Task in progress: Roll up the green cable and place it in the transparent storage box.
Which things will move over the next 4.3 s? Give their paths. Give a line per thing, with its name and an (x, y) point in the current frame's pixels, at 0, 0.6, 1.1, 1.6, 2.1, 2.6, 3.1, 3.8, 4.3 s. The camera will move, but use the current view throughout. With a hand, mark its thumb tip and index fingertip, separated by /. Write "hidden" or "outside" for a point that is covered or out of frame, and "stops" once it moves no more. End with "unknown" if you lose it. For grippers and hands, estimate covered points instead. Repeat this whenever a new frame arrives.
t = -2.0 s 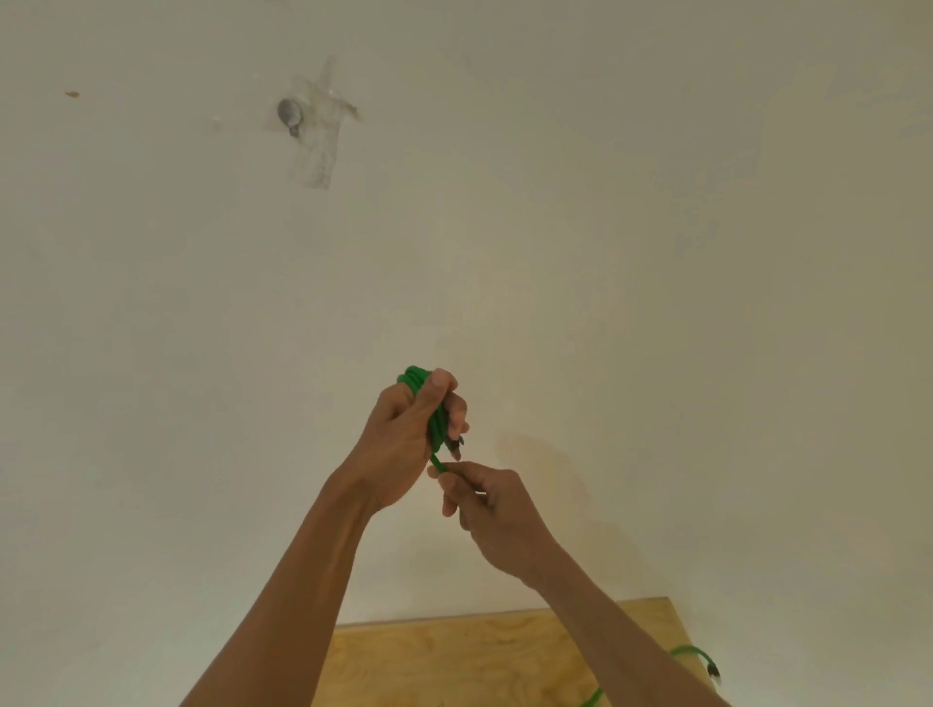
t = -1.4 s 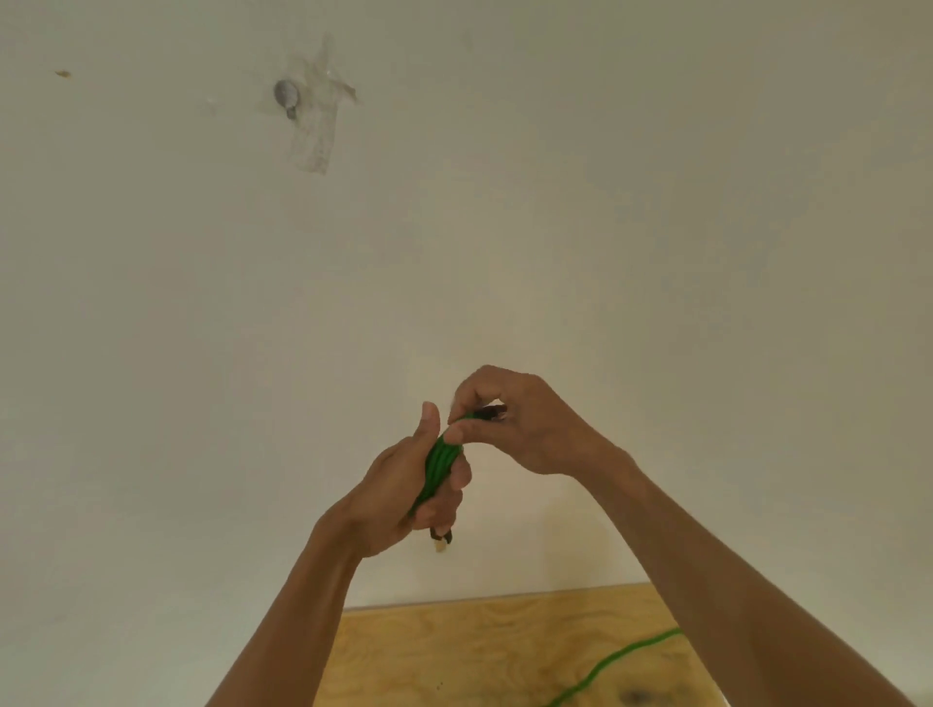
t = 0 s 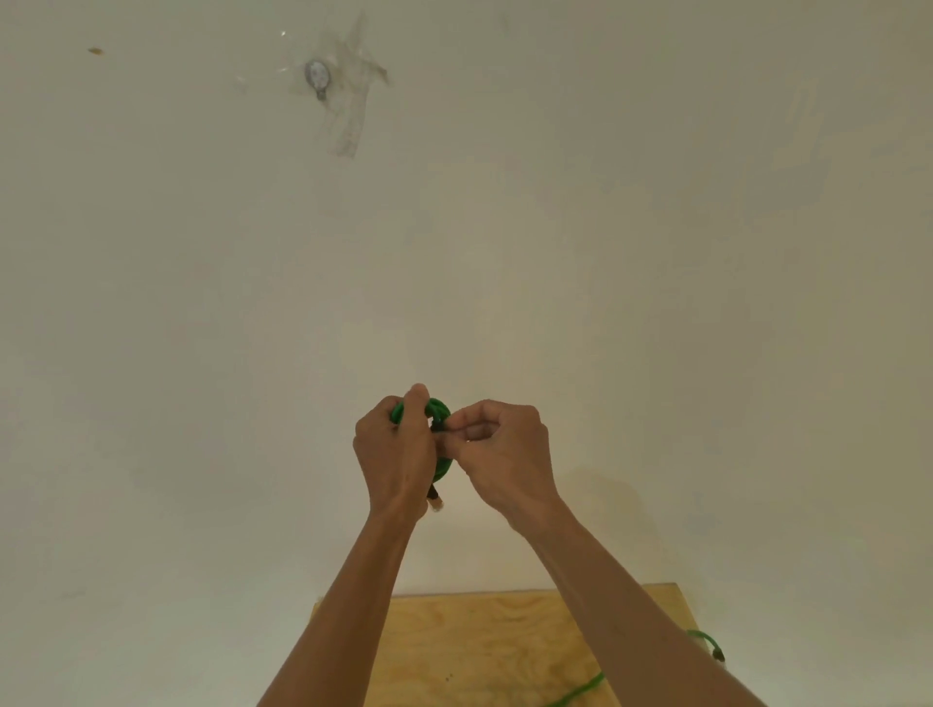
green cable with gold plug: (430, 434) (444, 449) (440, 465) (391, 534) (376, 633) outside outside outside outside
green cable with silver plug: (574, 692) (574, 692) (574, 692) (574, 692) (574, 692) (574, 692) (574, 692) (574, 692) (487, 642)
left hand: (417, 389)/(420, 430) (449, 404)/(457, 424) (455, 432)/(453, 434) (386, 480)/(407, 504) (359, 567)/(388, 590) outside/(355, 701) outside (379, 676)/(378, 667) outside/(414, 693)
right hand: (434, 436)/(446, 424) (448, 432)/(459, 419) (453, 445)/(454, 418) (407, 507)/(411, 488) (393, 605)/(402, 588) outside outside (492, 668)/(492, 666) (575, 702)/(555, 692)

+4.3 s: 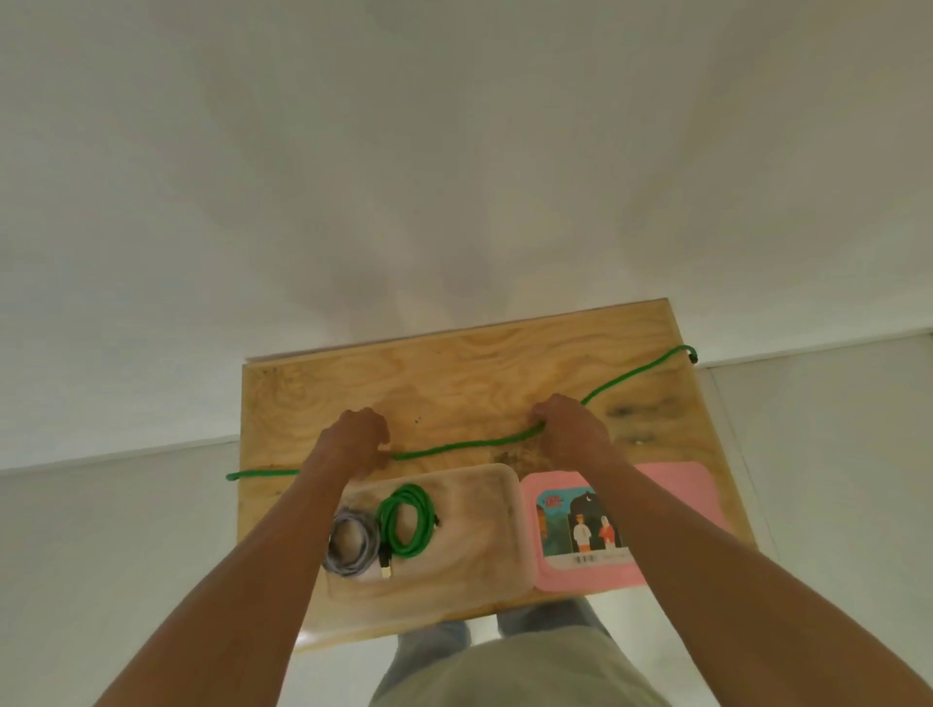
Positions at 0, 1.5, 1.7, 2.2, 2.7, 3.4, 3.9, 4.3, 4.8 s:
green cable with silver plug: (469, 445) (411, 128) (449, 50) (616, 67) (457, 313) (481, 119) (477, 121) outside (435, 134)
left hand: (386, 461)/(383, 438) (54, 292)/(281, 347) (307, 373)/(344, 426) (479, 134)/(551, 255) unknown
right hand: (554, 431)/(532, 420) (156, 228)/(179, 240) outside (452, 112)/outside (446, 10)/(372, 123) (471, 124)/(419, 22) outside (454, 202)/(407, 158) unknown

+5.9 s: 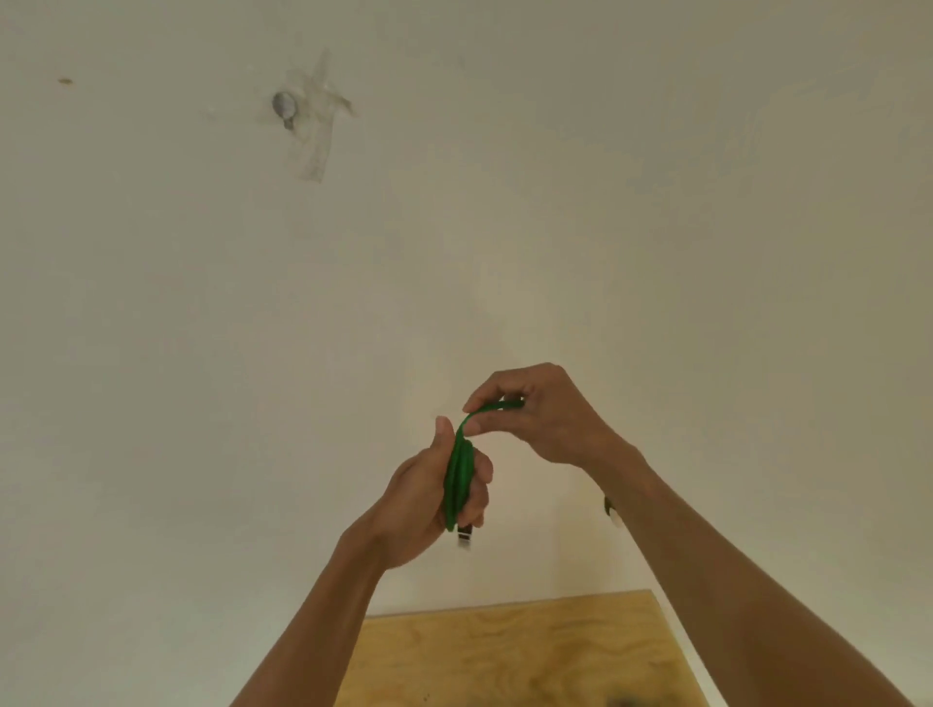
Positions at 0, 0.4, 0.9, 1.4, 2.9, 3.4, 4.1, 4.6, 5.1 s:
green cable with silver plug: (459, 474) (459, 434) (455, 467) (452, 459) (417, 460) (428, 465) (439, 501) (439, 486) (448, 491)
left hand: (450, 419)/(495, 483) (468, 386)/(491, 418) (474, 429)/(477, 490) (436, 387)/(449, 471) (372, 410)/(400, 461) (404, 396)/(409, 445) (446, 450)/(435, 475) (445, 436)/(435, 459) (448, 438)/(437, 465)
right hand: (465, 422)/(470, 411) (461, 492)/(457, 515) (470, 451)/(476, 444) (464, 408)/(457, 421) (432, 437)/(422, 422) (415, 451)/(447, 435) (444, 484)/(444, 465) (442, 460)/(448, 444) (455, 470)/(449, 437)

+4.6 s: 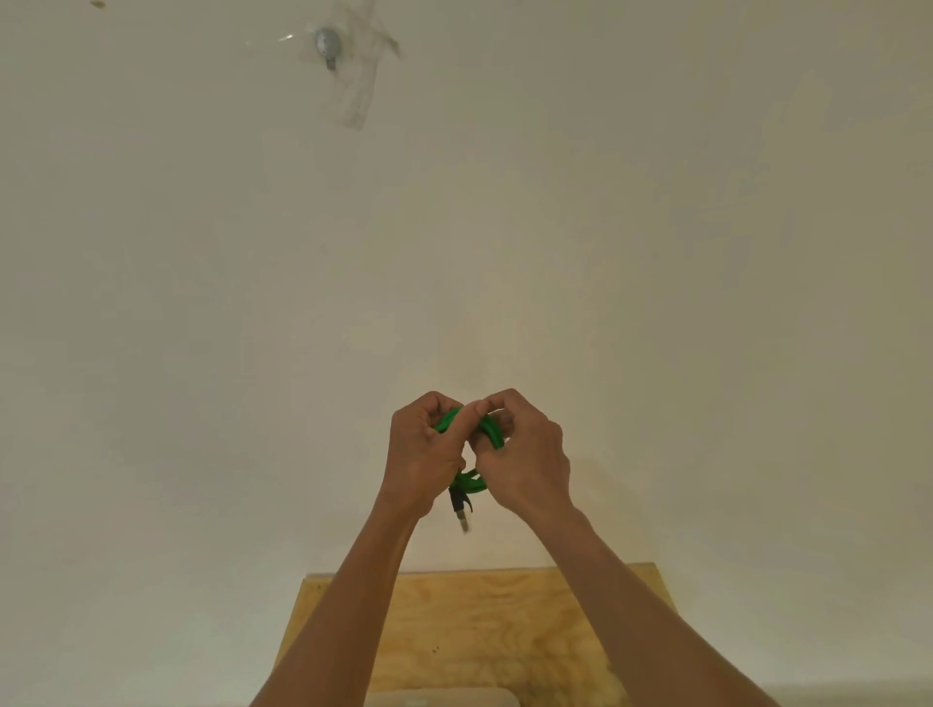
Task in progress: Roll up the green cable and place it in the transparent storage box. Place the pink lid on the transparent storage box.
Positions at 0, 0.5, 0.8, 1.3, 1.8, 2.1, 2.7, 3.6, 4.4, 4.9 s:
green cable with silver plug: (469, 449) (477, 454) (478, 472) (453, 500) (467, 663) outside outside outside stops
pink lid with picture: hidden hidden hidden outside outside outside outside outside outside (632, 674)
left hand: (478, 401)/(466, 423) (481, 402)/(467, 429) (479, 412)/(473, 444) (417, 437)/(458, 463) (375, 619)/(368, 608) outside/(348, 682) outside/(346, 683) outside outside (570, 665)/(484, 609)
right hand: (473, 424)/(480, 409) (485, 434)/(480, 402) (485, 454)/(481, 430) (468, 485)/(470, 466) (486, 645)/(489, 629) outside outside/(482, 703) outside outside (634, 657)/(665, 619)

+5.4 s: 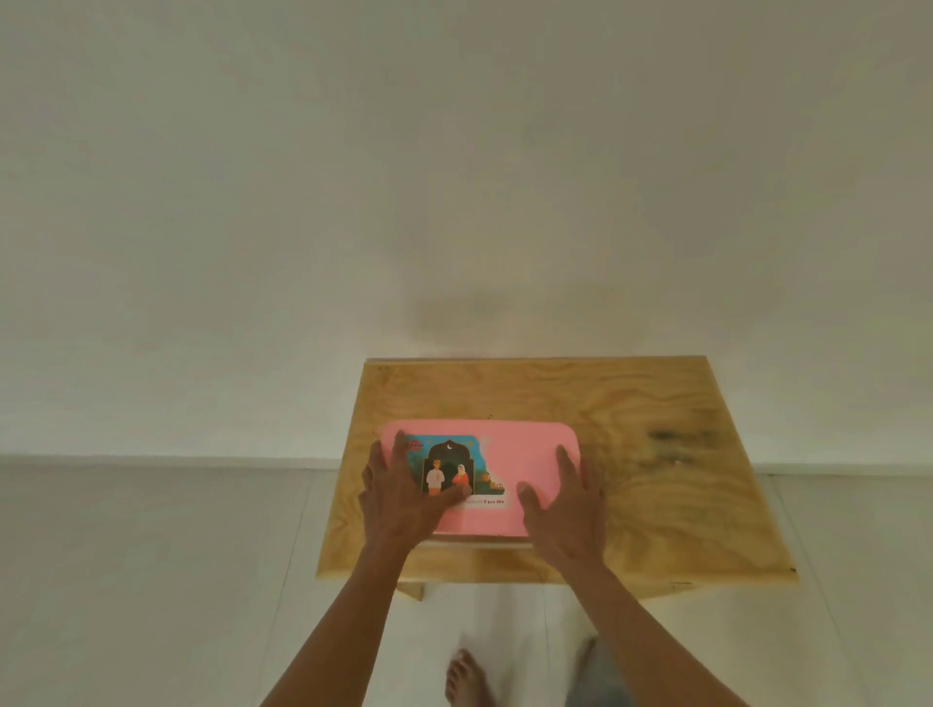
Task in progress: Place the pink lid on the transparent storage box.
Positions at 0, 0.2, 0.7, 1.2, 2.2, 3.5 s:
pink lid with picture: (481, 478) (485, 493) (481, 490) (483, 490) (481, 488) (485, 379)
left hand: (469, 486)/(396, 432) (472, 503)/(403, 448) (468, 500)/(404, 448) (464, 488)/(425, 434) (463, 485)/(423, 457) (467, 363)/(435, 340)
right hand: (526, 486)/(565, 447) (529, 500)/(564, 462) (525, 493)/(560, 458) (511, 481)/(537, 443) (512, 486)/(545, 458) (512, 365)/(539, 341)

